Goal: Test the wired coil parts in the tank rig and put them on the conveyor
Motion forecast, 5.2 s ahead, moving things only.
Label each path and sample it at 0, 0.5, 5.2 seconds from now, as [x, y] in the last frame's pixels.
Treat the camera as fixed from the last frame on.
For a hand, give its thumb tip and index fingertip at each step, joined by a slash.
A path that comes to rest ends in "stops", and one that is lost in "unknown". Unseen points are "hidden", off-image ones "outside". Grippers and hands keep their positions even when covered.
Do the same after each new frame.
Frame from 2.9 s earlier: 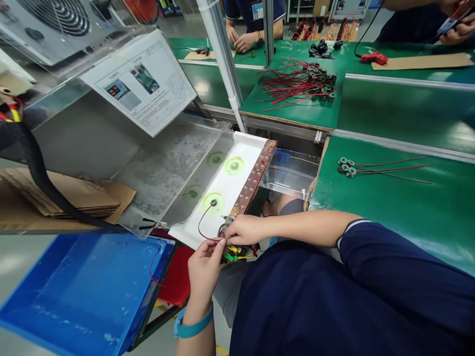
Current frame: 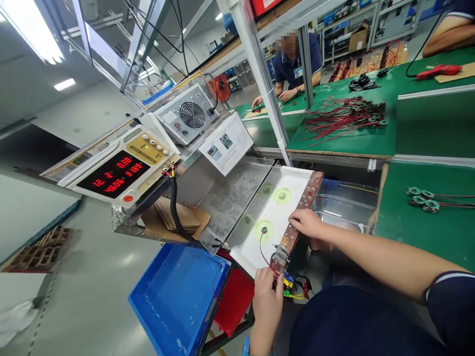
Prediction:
left hand: [277, 275]/[279, 283] [274, 265]/[271, 273] unknown
right hand: [290, 220]/[287, 223] [286, 224]/[286, 225] [408, 187]/[408, 176]

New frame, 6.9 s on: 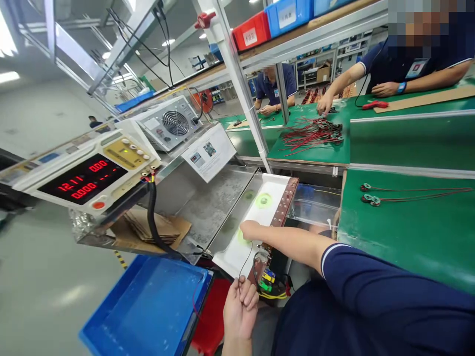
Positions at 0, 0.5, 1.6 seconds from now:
left hand: [241, 276]/[241, 283] [254, 270]/[254, 270] [260, 268]/[257, 274]
right hand: [249, 237]/[247, 235] [244, 240]/[244, 237] [262, 267]/[262, 271]

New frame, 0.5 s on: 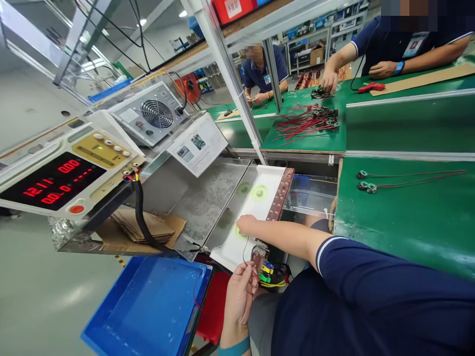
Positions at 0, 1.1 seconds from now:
right hand: [241, 234]/[241, 231] [261, 261]/[261, 265]

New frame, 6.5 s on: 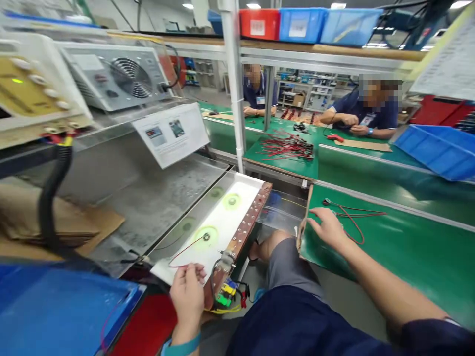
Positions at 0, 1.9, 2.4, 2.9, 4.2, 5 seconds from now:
coil with red and black wires: [206, 237] [306, 160] hidden hidden hidden hidden
coil with red and black wires: hidden hidden [337, 225] [315, 231] [201, 246] [215, 237]
right hand: [307, 219]/[306, 214] [304, 166]/[307, 165] [322, 193]/[324, 191] [315, 238]/[308, 234] [203, 247]/[201, 241] [222, 275]/[221, 276]

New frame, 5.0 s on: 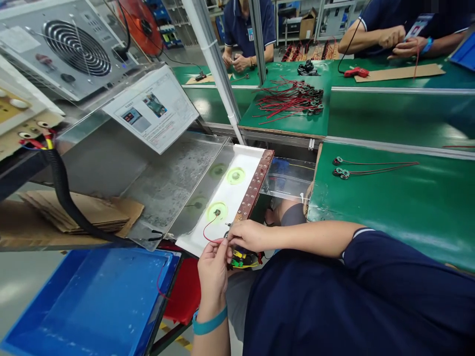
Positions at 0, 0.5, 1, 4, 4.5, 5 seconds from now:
left hand: [228, 239]/[224, 242] [230, 246]/[227, 252] [231, 252]/[229, 258] unknown
right hand: [230, 243]/[231, 244] [231, 245]/[231, 246] [243, 233]/[243, 234] unknown

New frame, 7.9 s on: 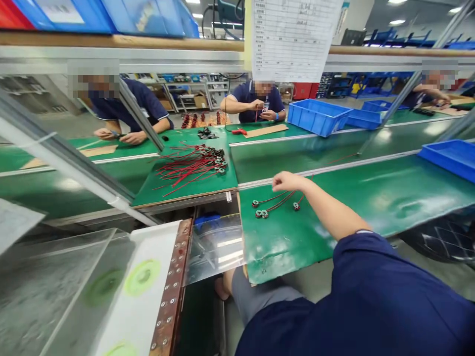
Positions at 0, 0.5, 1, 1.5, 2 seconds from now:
coil with red and black wires: [296, 206] [282, 221] outside outside outside
right hand: [273, 190]/[272, 188] [284, 225]/[280, 223] outside outside unknown

